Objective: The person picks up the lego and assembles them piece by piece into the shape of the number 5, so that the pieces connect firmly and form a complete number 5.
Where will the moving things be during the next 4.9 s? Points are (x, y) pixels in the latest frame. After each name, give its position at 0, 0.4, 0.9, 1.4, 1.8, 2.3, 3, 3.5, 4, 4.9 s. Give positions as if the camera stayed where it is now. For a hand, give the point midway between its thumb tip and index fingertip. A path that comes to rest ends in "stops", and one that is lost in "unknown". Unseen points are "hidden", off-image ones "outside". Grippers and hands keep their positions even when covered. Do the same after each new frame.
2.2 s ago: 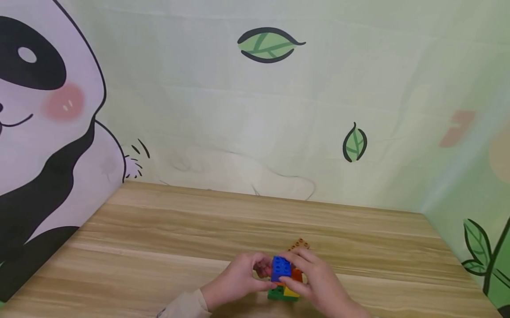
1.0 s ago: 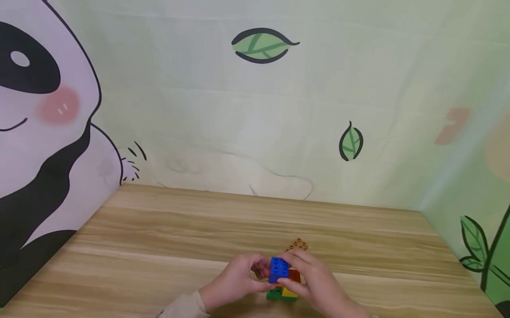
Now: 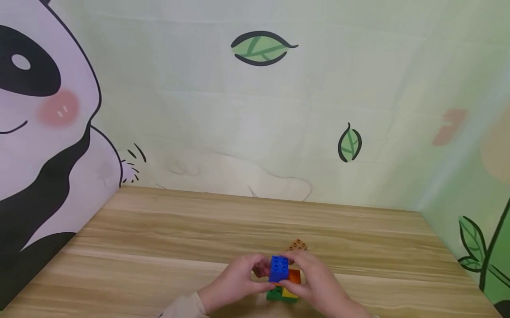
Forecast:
right hand: (272, 260) (272, 263) (272, 264) (272, 262) (277, 255) (274, 259) (293, 246) (297, 239) (290, 241) (289, 244)

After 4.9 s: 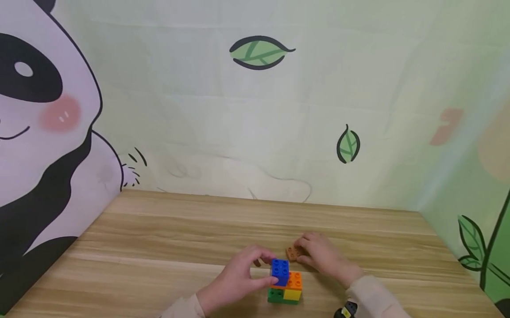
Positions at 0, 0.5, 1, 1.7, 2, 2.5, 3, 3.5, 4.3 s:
brown flat lego plate: (296, 254) (298, 252) (300, 245) (298, 254) (296, 257) (292, 263) stops
right hand: (289, 245) (290, 244) (290, 239) (285, 247) (282, 250) (278, 255) stops

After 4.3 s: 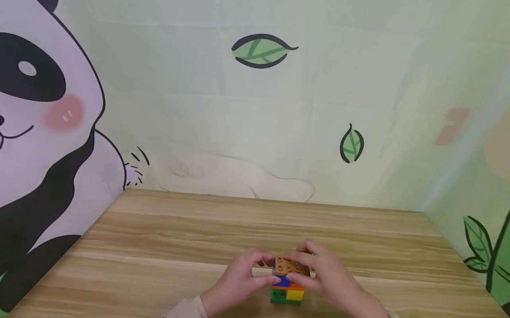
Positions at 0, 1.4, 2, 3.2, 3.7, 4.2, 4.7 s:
brown flat lego plate: (292, 266) (291, 266) (292, 267) (292, 267) (292, 266) (289, 257) (285, 251)
blue lego brick: (283, 280) (283, 280) (283, 280) (283, 280) (287, 281) (284, 276) (279, 269)
left hand: (276, 262) (275, 260) (276, 262) (276, 262) (277, 261) (274, 250) (272, 244)
right hand: (278, 258) (282, 254) (295, 259) (294, 275) (294, 274) (292, 270) (288, 267)

